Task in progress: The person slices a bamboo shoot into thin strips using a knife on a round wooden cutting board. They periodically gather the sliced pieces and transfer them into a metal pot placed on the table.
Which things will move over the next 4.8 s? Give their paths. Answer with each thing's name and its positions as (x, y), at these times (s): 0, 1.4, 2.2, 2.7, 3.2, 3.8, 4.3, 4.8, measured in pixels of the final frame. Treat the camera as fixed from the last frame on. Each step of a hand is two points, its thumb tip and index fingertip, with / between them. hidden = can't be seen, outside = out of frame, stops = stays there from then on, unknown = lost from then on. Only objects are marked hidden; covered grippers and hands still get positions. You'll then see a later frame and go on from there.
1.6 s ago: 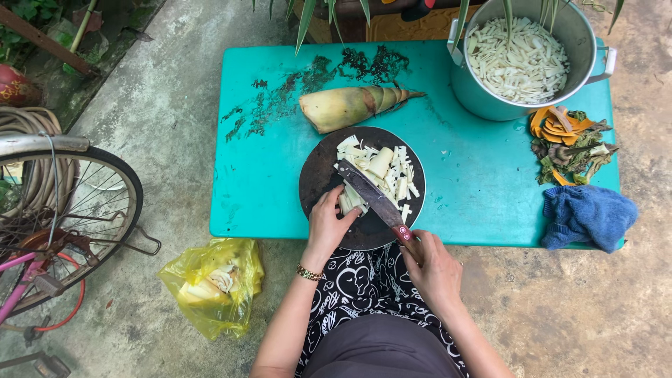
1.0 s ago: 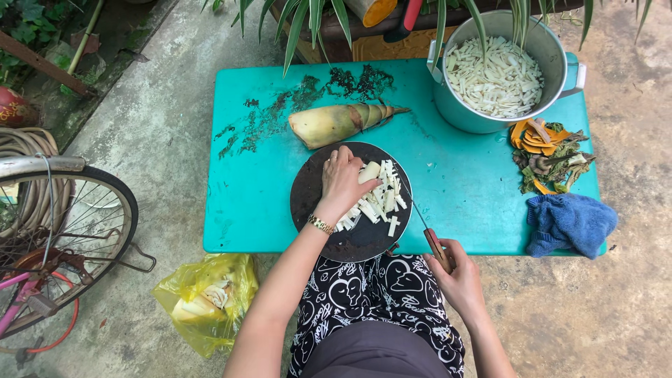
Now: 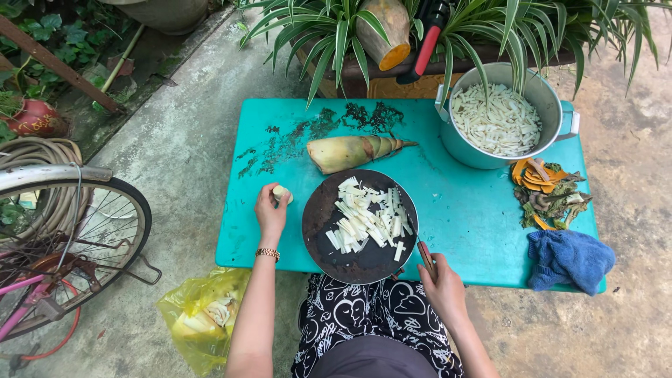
knife with wooden handle: (420, 242) (422, 191) (421, 192) (426, 189) (422, 191) (465, 129) (474, 136) (515, 179)
round dark cutting board: (359, 226) (359, 230) (369, 248) (367, 248) (363, 256) (372, 252) (375, 222) (394, 191)
pile of sliced bamboo strips: (369, 217) (367, 220) (373, 237) (372, 239) (370, 244) (381, 237) (386, 203) (411, 173)
metal pot with two handles: (501, 114) (501, 114) (501, 114) (501, 114) (501, 114) (499, 113) (503, 134) (496, 146)
left hand: (288, 194)/(278, 185) (315, 236)/(303, 235) (323, 272)/(314, 271) (330, 272)/(328, 274) (325, 272)/(330, 258) (334, 265)/(340, 257) (327, 247)/(334, 236) (348, 209)/(355, 199)
right hand: (420, 266)/(431, 257) (412, 229)/(418, 215) (415, 230)/(420, 214) (416, 228)/(419, 213) (415, 229)/(414, 219) (475, 167)/(481, 150) (482, 179)/(484, 173) (504, 225)/(506, 215)

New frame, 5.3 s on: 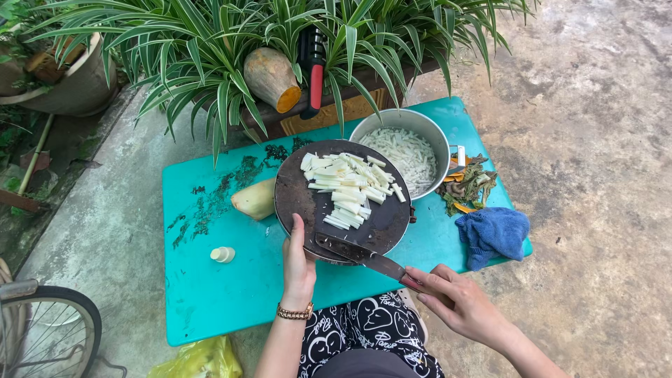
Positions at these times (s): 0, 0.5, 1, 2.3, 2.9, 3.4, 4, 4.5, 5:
knife with wooden handle: (384, 266) (400, 225) (423, 200) (355, 191) (429, 171) (414, 169) (426, 194) (381, 217) (363, 236)
round dark cutting board: (342, 201) (346, 202) (348, 201) (351, 197) (348, 197) (348, 195) (327, 274) (330, 260) (330, 252)
pile of sliced bamboo strips: (350, 184) (354, 178) (374, 164) (363, 160) (392, 152) hidden hidden hidden hidden
left hand: (294, 219)/(313, 213) (297, 216)/(318, 211) (305, 215)/(321, 210) (322, 219)/(326, 213) (319, 219)/(322, 208) (318, 216)/(322, 210) (296, 297)/(303, 293) (296, 278)/(300, 287) (299, 263)/(282, 296)
right hand: (423, 297)/(406, 266) (427, 252)/(418, 226) (437, 221)/(433, 199) (375, 214)/(372, 195) (433, 188)/(438, 176) (429, 191)/(432, 180) (431, 227)/(434, 216) (395, 254)/(399, 239) (378, 267)/(383, 248)

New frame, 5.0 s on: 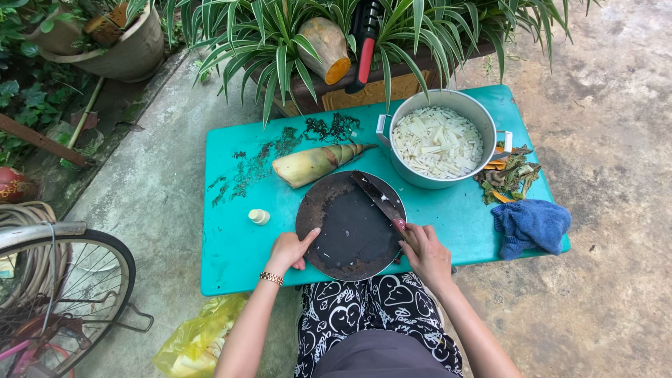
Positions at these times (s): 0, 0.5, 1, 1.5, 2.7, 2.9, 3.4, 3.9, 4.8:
knife with wooden handle: (388, 211) (429, 180) (468, 166) (501, 177) (458, 196) (441, 198) (446, 217) (465, 211) (375, 233)
small peeled bamboo shoot piece: (259, 216) (259, 216) (259, 216) (259, 216) (259, 216) (259, 216) (259, 216) (259, 216) (273, 203)
left hand: (319, 231)/(300, 261) (382, 174)/(390, 166) (451, 172)/(462, 157) (438, 163)/(443, 135) (361, 123)/(367, 119) (338, 130)/(339, 128) (363, 104)/(358, 104) (426, 133)/(426, 129) (280, 205)/(270, 196)
right hand: (400, 243)/(407, 225) (441, 222)/(448, 200) (481, 204)/(482, 185) (511, 224)/(524, 206) (463, 236)/(470, 218) (448, 239)/(454, 221) (453, 253)/(460, 236) (466, 252)/(475, 234) (385, 266)/(385, 251)

